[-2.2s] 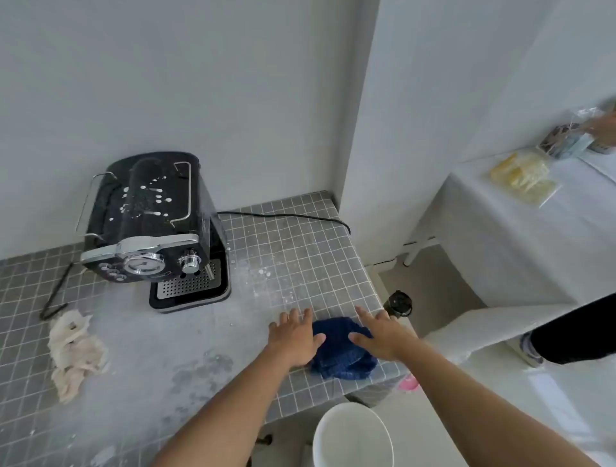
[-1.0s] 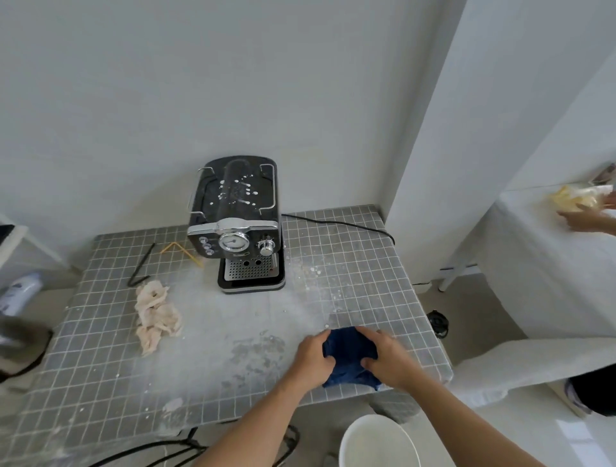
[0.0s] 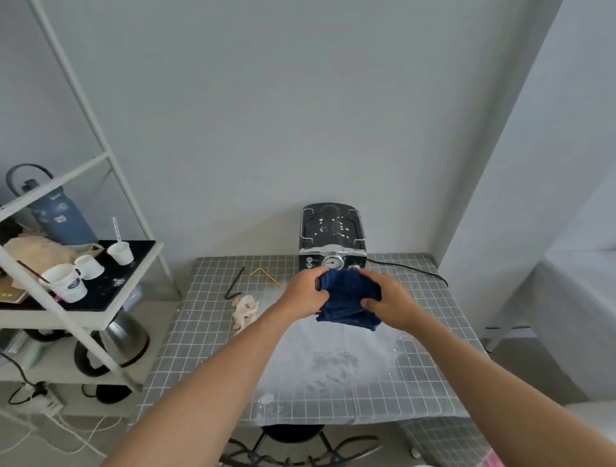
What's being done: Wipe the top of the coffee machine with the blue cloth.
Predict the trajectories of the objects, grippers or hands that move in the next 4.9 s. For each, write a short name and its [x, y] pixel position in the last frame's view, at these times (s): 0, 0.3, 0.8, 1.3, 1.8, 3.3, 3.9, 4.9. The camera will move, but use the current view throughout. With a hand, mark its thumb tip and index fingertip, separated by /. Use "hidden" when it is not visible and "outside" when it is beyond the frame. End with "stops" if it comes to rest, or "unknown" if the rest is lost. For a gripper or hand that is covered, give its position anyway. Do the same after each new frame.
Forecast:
blue cloth: [347, 298] [338, 256] [333, 224] [347, 222] [342, 218] [347, 214] [352, 215] [345, 206]
left hand: [322, 293]/[327, 265] [313, 250]/[318, 221] [310, 220]/[315, 202] [342, 225]/[339, 214] [344, 227]/[344, 213] [343, 223]/[344, 214] [348, 223]/[350, 214] [337, 214]/[340, 204]
right hand: [364, 303]/[359, 272] [354, 258]/[352, 232] [348, 229]/[345, 209] [351, 231]/[355, 219] [358, 237]/[362, 225] [358, 251]/[363, 235] stops

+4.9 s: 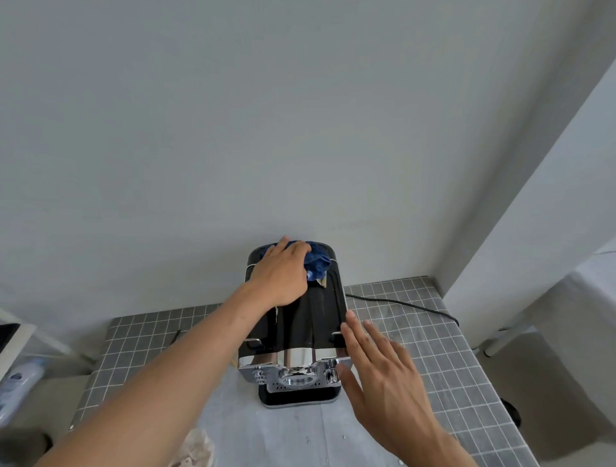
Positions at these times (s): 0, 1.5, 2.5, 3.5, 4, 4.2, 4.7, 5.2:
blue cloth: [314, 261] [311, 264] [295, 283] [293, 299] [305, 255] [318, 251] [304, 246] [289, 245]
left hand: [303, 269]/[307, 248] [297, 259]/[302, 244] [278, 302]/[308, 270] [314, 328]/[324, 326] [288, 274]/[301, 253] [294, 260]/[313, 245] [287, 248]/[306, 240] [272, 244]/[291, 240]

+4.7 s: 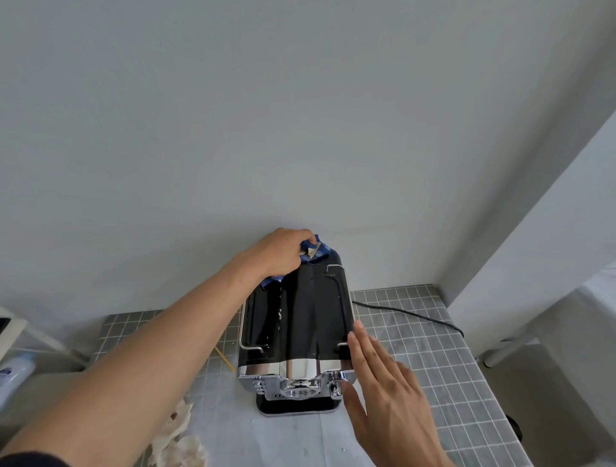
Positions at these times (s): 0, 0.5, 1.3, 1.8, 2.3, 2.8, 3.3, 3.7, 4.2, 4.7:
blue cloth: [310, 250] [295, 249] [253, 261] [296, 248] [253, 263] [262, 260] [271, 256] [272, 256] [298, 263] [283, 254]
left hand: [292, 252]/[313, 244] [277, 246]/[297, 243] [237, 250]/[263, 249] [288, 251]/[306, 249] [232, 256]/[259, 264] [248, 255]/[274, 265] [275, 265]/[280, 262] [269, 261]/[279, 269] [303, 259]/[305, 244] [313, 273]/[318, 258]

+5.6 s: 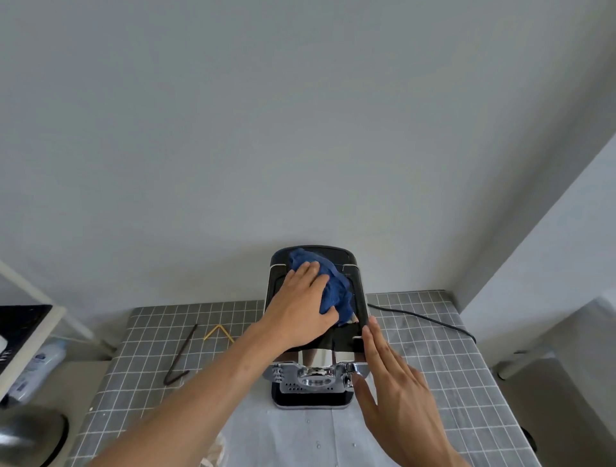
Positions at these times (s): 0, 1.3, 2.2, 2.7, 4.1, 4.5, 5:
blue cloth: [327, 282] [345, 286] [309, 288] [307, 281] [313, 313] [315, 315] [318, 289]
left hand: [335, 305]/[327, 271] [351, 313]/[342, 286] [327, 307]/[288, 302] [327, 298]/[285, 273] [326, 342]/[304, 305] [326, 338]/[310, 298] [324, 307]/[320, 270]
right hand: [352, 377]/[369, 326] [357, 372]/[368, 325] [355, 375]/[369, 326] [352, 377]/[367, 324] [358, 380]/[369, 325] [359, 380]/[369, 324] [364, 380]/[369, 324]

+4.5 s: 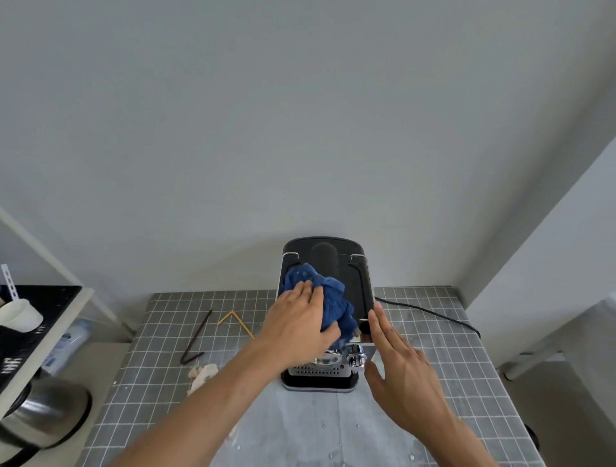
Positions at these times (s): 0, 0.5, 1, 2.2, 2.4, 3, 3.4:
blue cloth: [325, 299] [328, 276] [333, 327] [335, 275] [338, 257] [338, 294] [329, 302]
left hand: [335, 319]/[320, 284] [333, 292]/[330, 259] [353, 380]/[349, 326] [340, 287]/[331, 256] [338, 264]/[331, 241] [345, 319]/[342, 283] [338, 340]/[315, 294]
right hand: [365, 359]/[375, 308] [370, 358]/[375, 308] [388, 366]/[374, 308] [386, 365]/[376, 306] [388, 364]/[375, 306] [387, 366]/[376, 308] [354, 328]/[362, 293]

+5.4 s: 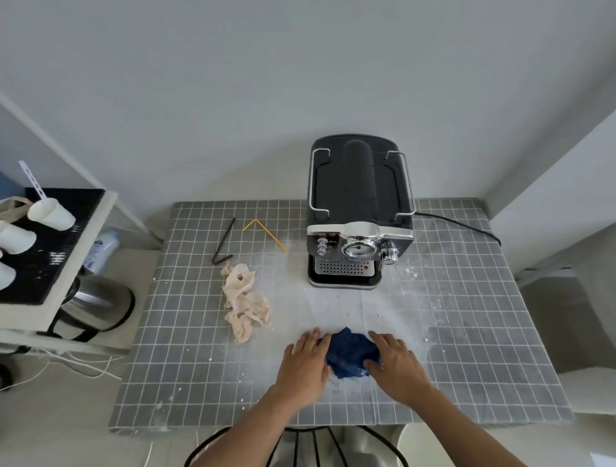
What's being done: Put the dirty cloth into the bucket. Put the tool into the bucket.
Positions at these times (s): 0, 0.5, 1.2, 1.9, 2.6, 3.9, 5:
blue cloth: [350, 352] [391, 371] stops
dirty beige cloth: [244, 301] [244, 301] [213, 277] [236, 304] outside outside outside
left hand: [326, 364]/[328, 330] [306, 346]/[307, 310] [258, 349]/[287, 320] [253, 355]/[277, 341] [471, 452]/[483, 446] outside outside
right hand: [369, 361]/[372, 332] [350, 350]/[354, 321] [270, 300]/[259, 278] [302, 301]/[294, 293] [554, 437]/[546, 419] outside outside

